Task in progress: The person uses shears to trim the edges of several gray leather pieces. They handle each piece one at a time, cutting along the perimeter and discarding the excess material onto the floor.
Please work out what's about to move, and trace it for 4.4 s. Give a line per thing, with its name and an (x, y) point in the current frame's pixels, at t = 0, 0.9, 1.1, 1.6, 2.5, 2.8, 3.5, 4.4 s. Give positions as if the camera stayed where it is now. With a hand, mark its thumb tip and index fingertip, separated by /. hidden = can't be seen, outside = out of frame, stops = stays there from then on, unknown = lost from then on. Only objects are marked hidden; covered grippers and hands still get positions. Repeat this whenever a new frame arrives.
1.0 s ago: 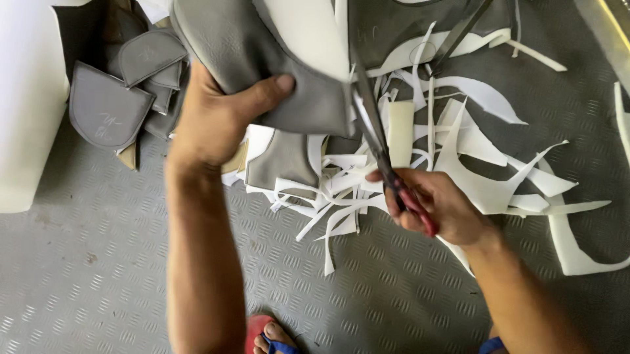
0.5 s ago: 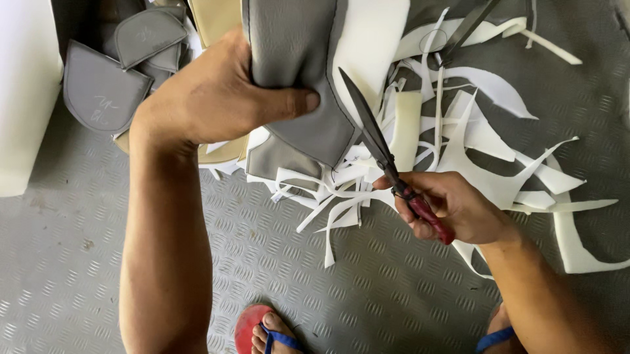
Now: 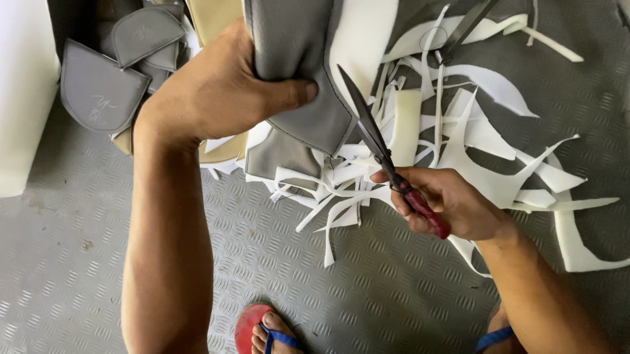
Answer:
red-handled shears: (390, 169) (393, 174) (393, 174) (405, 189) (404, 201) (410, 208) (366, 131) (362, 154)
long gray leather piece with white foam backing: (298, 51) (305, 54) (311, 63) (322, 67) (304, 65) (311, 75) (317, 91) (320, 65)
left hand: (310, 96)/(315, 53) (318, 75)/outside (322, 91)/(299, 8) (337, 103)/(321, 24) (316, 98)/(300, 23) (331, 106)/(313, 23) (303, 92)/(303, 46) (337, 73)/outside
right hand: (406, 226)/(375, 180) (397, 219)/(372, 183) (402, 219)/(376, 188) (393, 212)/(381, 195) (396, 225)/(395, 215) (391, 219)/(392, 211) (378, 209)/(377, 203) (376, 194)/(347, 163)

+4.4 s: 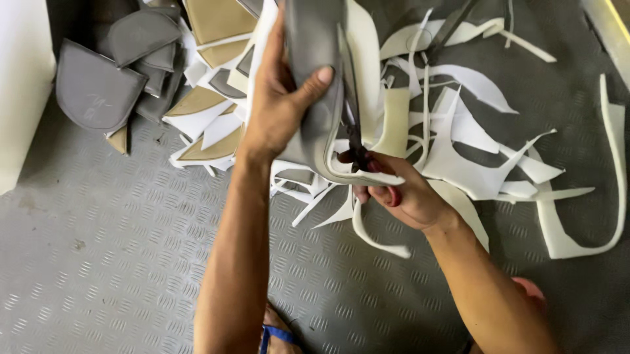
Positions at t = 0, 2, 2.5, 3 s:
red-handled shears: (357, 149) (363, 146) (361, 141) (367, 137)
long gray leather piece with white foam backing: (317, 64) hidden (329, 97) (334, 104)
right hand: (372, 187)/(343, 159) (367, 186)/(351, 172) (365, 187)/(351, 166) (361, 152)/(356, 150)

